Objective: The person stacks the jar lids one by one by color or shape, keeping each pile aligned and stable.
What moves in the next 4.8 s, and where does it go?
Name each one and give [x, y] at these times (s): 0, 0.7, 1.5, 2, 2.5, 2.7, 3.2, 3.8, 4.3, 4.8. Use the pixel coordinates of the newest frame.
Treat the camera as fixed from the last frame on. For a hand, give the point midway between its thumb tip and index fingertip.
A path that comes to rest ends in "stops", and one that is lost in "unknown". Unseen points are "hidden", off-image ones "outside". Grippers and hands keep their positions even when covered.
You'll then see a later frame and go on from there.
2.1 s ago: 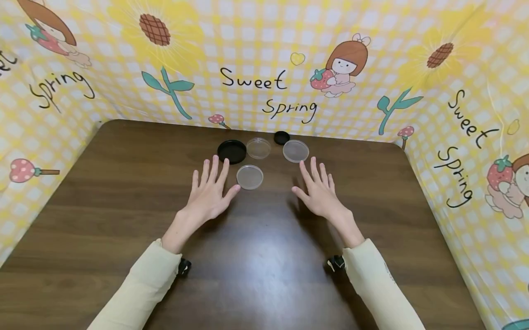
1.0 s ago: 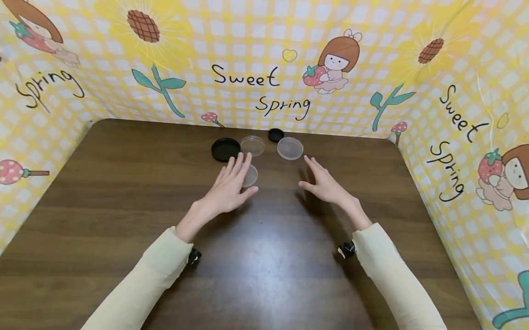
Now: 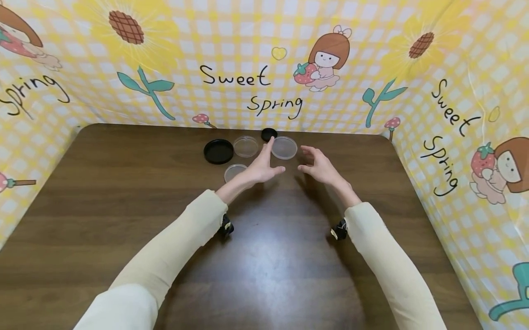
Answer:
large frosted plastic lid: [284, 148] [285, 147] [285, 147] [285, 149] [283, 149] [282, 151] [281, 155] [284, 168] [285, 186] [286, 197]
left hand: [270, 152] [270, 146] [270, 148] [272, 149] [271, 150] [270, 151] [267, 157] [269, 168] [268, 185] [269, 197]
right hand: [291, 157] [285, 146] [279, 148] [280, 150] [280, 151] [279, 152] [279, 157] [282, 169] [283, 186] [284, 197]

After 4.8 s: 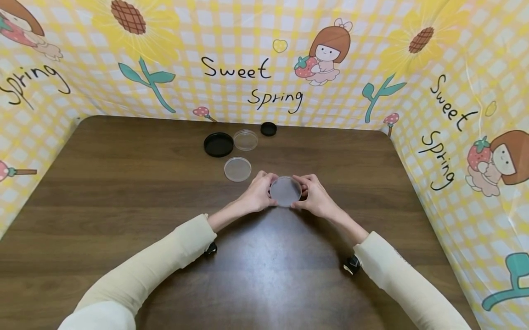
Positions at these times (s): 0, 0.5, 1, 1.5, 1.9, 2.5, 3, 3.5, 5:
left hand: [269, 190] [269, 193] [270, 194] [269, 193] [266, 192] [252, 182] [229, 170] [223, 168] [223, 169]
right hand: [283, 190] [284, 192] [284, 193] [283, 193] [285, 191] [278, 175] [265, 169] [245, 168] [235, 168]

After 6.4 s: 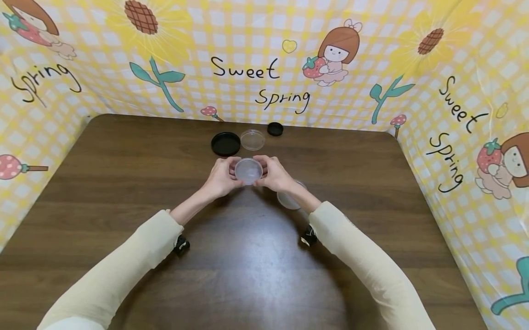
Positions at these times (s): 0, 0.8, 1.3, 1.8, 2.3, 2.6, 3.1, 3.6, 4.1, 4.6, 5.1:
medium frosted plastic lid: [249, 171] [258, 173] [266, 178] [277, 182] [291, 187] [293, 189] stops
left hand: [235, 171] [244, 175] [252, 178] [263, 183] [276, 186] stops
right hand: [246, 171] [254, 174] [263, 177] [273, 182] [287, 186] [290, 188] stops

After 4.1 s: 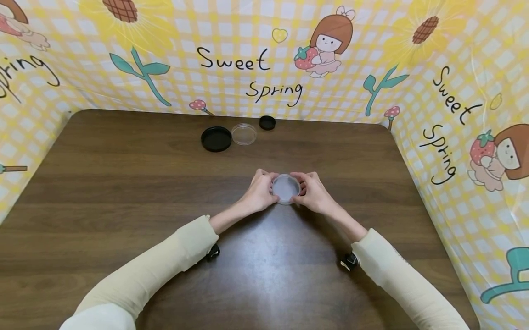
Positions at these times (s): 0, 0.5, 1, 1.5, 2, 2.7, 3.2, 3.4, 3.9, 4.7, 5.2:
left hand: [270, 186] [269, 185] [268, 183] [261, 180] [243, 167] [230, 147] [232, 141] [236, 144] [235, 145] [232, 150] [231, 151]
right hand: [282, 187] [283, 187] [284, 186] [280, 177] [274, 171] [262, 156] [257, 140] [254, 137] [245, 134] [236, 135] [232, 135]

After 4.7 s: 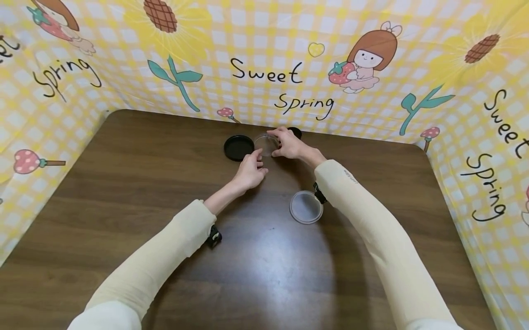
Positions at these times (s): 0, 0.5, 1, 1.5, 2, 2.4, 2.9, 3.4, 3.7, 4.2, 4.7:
clear plastic lid: [266, 145] [264, 145] [270, 150] [276, 163] [277, 165] [276, 166] [278, 167] [280, 170] [284, 174] [291, 184] [300, 194]
left hand: [256, 159] [256, 160] [257, 158] [262, 159] [263, 161] [263, 163] [265, 165] [267, 169] [270, 172] [277, 183] [284, 192]
right hand: [261, 144] [257, 144] [264, 149] [270, 161] [273, 163] [274, 164] [275, 165] [279, 168] [282, 172] [290, 182] [297, 192]

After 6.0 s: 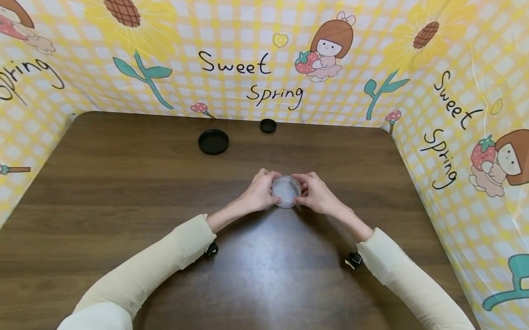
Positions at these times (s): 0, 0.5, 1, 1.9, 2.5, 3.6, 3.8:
left hand: [272, 188] [273, 187] [272, 186] [251, 176] [245, 176] [196, 155] [189, 150]
right hand: [284, 188] [284, 188] [284, 188] [279, 184] [278, 183] [244, 159] [235, 154]

